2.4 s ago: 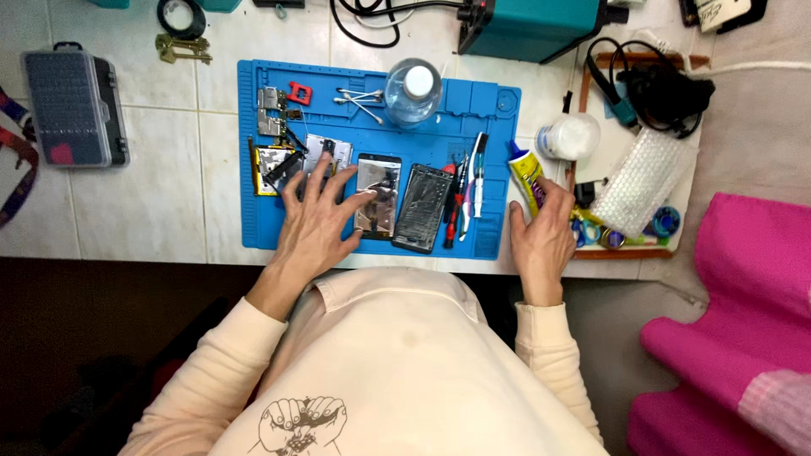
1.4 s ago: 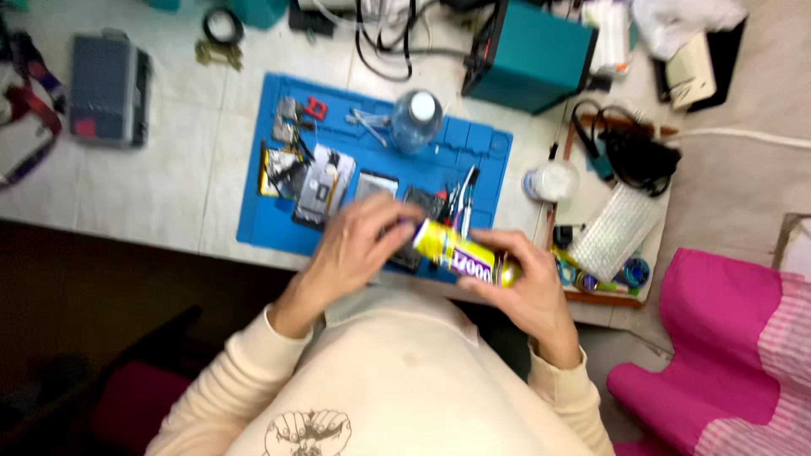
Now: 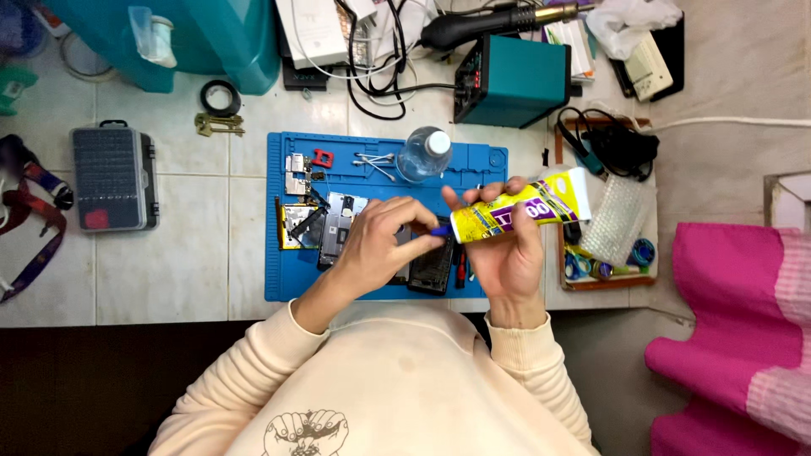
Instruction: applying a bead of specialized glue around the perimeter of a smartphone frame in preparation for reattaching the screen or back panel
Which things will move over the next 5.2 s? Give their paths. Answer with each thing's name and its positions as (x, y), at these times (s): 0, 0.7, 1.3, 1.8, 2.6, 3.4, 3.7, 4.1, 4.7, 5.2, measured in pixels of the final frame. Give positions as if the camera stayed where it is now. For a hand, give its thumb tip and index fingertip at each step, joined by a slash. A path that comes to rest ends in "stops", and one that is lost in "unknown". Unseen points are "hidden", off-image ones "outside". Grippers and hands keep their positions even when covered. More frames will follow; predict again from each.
yellow glue tube: (517, 209) (509, 206) (527, 211) (545, 209) (552, 221) (519, 221) (523, 215) (553, 216) (575, 234) (513, 229)
black smartphone frame: (431, 263) (431, 263) (431, 263) (431, 263) (431, 263) (434, 237) (430, 231) (424, 250) (422, 204) (403, 184)
small blue glue cap: (438, 232) (432, 226) (400, 213) (397, 202) hidden hidden hidden hidden hidden hidden
left hand: (442, 241)/(437, 228) (440, 240)/(434, 217) (397, 219)/(394, 209) (397, 207)/(396, 195) (415, 253)/(426, 215) (413, 187)/(416, 179) (361, 189)/(445, 163) (380, 188)/(445, 173) (367, 135)/(461, 150) (329, 117)/(439, 129)
right hand: (522, 206)/(513, 194) (492, 210)/(502, 184) (547, 203)/(530, 179) (562, 205)/(551, 182) (571, 211)/(555, 196) (461, 227)/(482, 210) (465, 218)/(485, 210) (571, 216)/(545, 192) (627, 214)/(572, 226) (469, 232)/(484, 221)

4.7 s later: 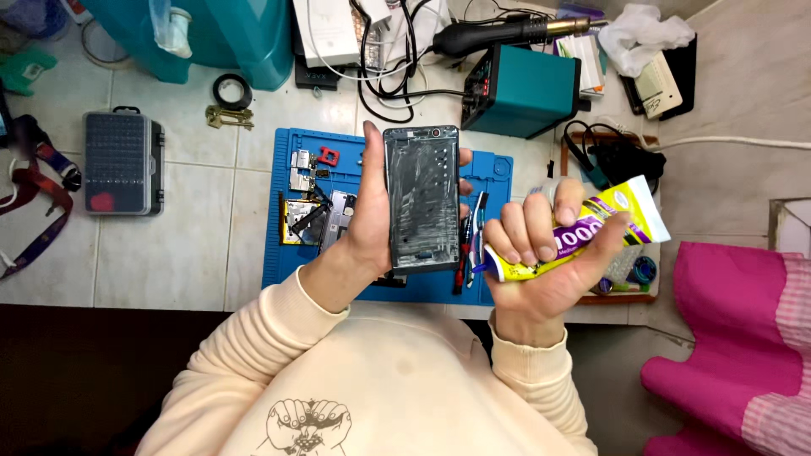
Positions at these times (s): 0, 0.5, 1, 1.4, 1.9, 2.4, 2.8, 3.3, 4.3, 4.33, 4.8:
yellow glue tube: (573, 234) (512, 227) (529, 219) (499, 194) (610, 191) (539, 168) (518, 162) (514, 157) (561, 162) (560, 164) (569, 203)
black smartphone frame: (423, 199) (405, 177) (401, 222) (419, 271) (428, 273) (430, 277) (428, 278) (425, 277) (404, 254) (405, 255) (409, 259)
left hand: (372, 126)/(465, 147) (336, 106)/(443, 123) (284, 165)/(406, 154) (411, 204)/(477, 253) (410, 210)/(469, 205) (402, 215)/(468, 253) (406, 216)/(466, 267) (411, 217)/(464, 242) (372, 195)/(441, 194) (373, 196)/(442, 194) (375, 203)/(437, 192)
right hand: (627, 216)/(570, 226) (467, 227)/(484, 219) (480, 214)/(505, 207) (448, 212)/(470, 195) (701, 195)/(609, 174) (612, 170)/(516, 174) (579, 155)/(496, 176) (569, 138)/(500, 173) (623, 168)/(571, 142) (622, 170)/(570, 143) (623, 188)/(610, 166)

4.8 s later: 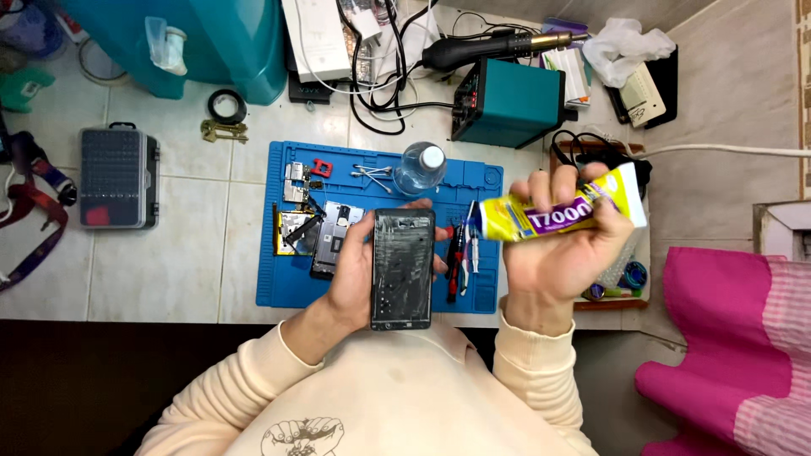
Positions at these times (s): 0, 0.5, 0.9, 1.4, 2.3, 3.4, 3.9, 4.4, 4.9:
yellow glue tube: (558, 212) (505, 221) (449, 242) (465, 260) (453, 264) (452, 272) (449, 274) (462, 250) (452, 248)
black smartphone frame: (403, 269) (419, 251) (399, 241) (414, 257) (420, 262) (419, 263) (419, 265) (417, 264) (411, 274)
left hand: (368, 214)/(429, 202) (449, 273)/(432, 195) (425, 230)/(415, 190) (417, 223)/(429, 209) (444, 249)/(442, 243) (445, 242)/(448, 220) (446, 241)/(451, 221) (447, 245)/(446, 218) (447, 246)/(439, 246)
right hand: (609, 196)/(596, 175) (568, 197)/(532, 177) (452, 268)/(472, 257) (455, 257)/(457, 253) (462, 260)/(452, 265) (455, 253)/(467, 226) (453, 261)/(470, 235) (448, 273)/(445, 287) (429, 288)/(444, 322)

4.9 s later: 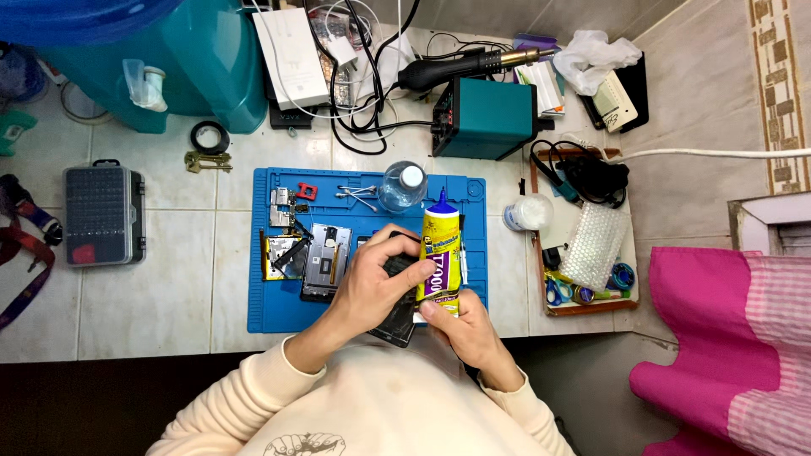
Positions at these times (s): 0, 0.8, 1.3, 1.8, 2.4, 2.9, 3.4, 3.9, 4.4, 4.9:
yellow glue tube: (440, 263) (438, 270) (443, 284) (427, 258) (482, 242) (445, 258) (443, 260) (437, 238) (463, 224) (463, 224)
black smartphone frame: (399, 293) (400, 293) (406, 296) (394, 302) (388, 269) (402, 264) (403, 263) (396, 252) (396, 257) (404, 272)
left hand: (433, 263)/(426, 263) (436, 269)/(421, 271) (443, 281)/(426, 283) (418, 248)/(414, 269) (411, 250)/(413, 235) (442, 261)/(437, 242) (439, 261)/(430, 249) (427, 245)/(413, 241) (436, 258)/(424, 249) (442, 258)/(433, 257)
right hand: (420, 305)/(437, 337) (440, 290)/(451, 319) (441, 261)/(436, 240) (433, 301)/(427, 288) (500, 226)/(508, 234) (447, 234)/(449, 237) (438, 234)/(448, 238) (425, 261)/(445, 246) (446, 236)/(458, 235) (436, 246)/(444, 221)

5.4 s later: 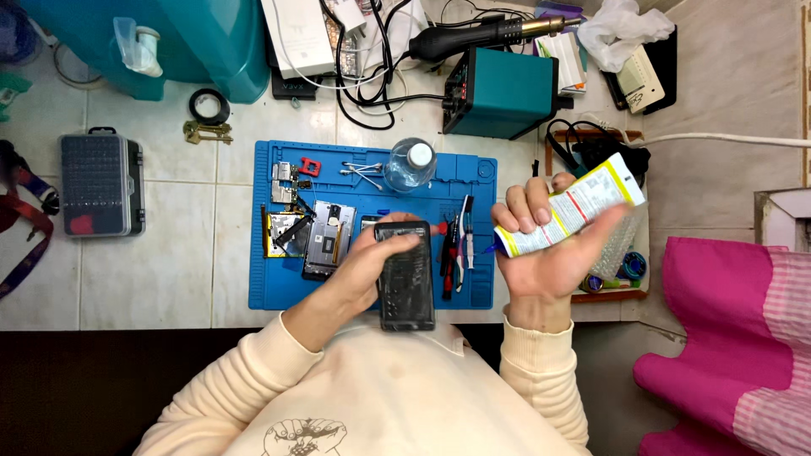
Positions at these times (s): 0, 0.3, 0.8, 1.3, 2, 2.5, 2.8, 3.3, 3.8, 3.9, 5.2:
yellow glue tube: (568, 209) (554, 206) (508, 192) (487, 193) (479, 190) (471, 193) (472, 194) (477, 196) (479, 198) (483, 194) (495, 197)
black smartphone frame: (405, 276) (417, 291) (417, 291) (420, 293) (419, 291) (417, 288) stops
left hand: (417, 241)/(420, 223) (389, 212)/(437, 222) (385, 211)/(439, 231) (396, 201)/(441, 226) (397, 202)/(447, 223) (391, 198)/(438, 224) (390, 200)/(437, 223) (387, 206)/(435, 229) (386, 206)/(432, 227) (388, 205)/(436, 226) (388, 203)/(439, 225)
right hand: (626, 207)/(563, 188) (608, 204)/(558, 176) (575, 182)/(497, 196) (541, 177)/(479, 205) (519, 165)/(479, 207) (502, 169)/(469, 214) (502, 172)/(469, 215) (502, 174)/(474, 219) (501, 176)/(475, 221) (507, 175)/(480, 219) (517, 181)/(490, 222)

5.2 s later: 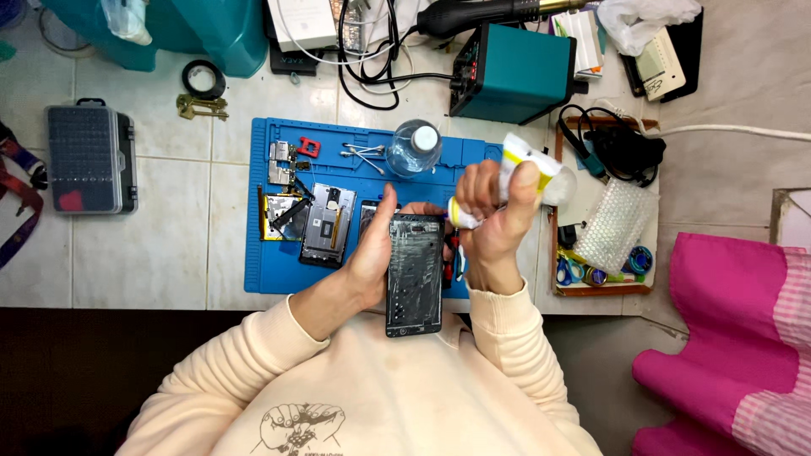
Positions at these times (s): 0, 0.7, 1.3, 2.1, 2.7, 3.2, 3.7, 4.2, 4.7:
yellow glue tube: (504, 185) (614, 234) (513, 187) (474, 187) (474, 187) (496, 189) (498, 198) (550, 196) (486, 253)
black smartphone frame: (414, 275) (395, 251) (417, 287) (417, 291) (415, 288) (417, 286) (415, 284) (414, 276) (388, 210)
left hand: (391, 188)/(443, 212) (343, 169)/(410, 182) (381, 192)/(453, 217) (392, 196)/(457, 213) (400, 189)/(461, 210) (390, 202)/(453, 221) (382, 198)/(443, 213) (371, 188)/(435, 201) (282, 194)/(339, 135)
right hand: (529, 169)/(497, 211) (626, 225)/(632, 203) (608, 168)/(505, 180) (538, 150)/(485, 197) (535, 156)/(479, 201) (563, 167)/(501, 201) (572, 181)/(502, 211) (625, 197)/(556, 206) (455, 254)/(459, 247)

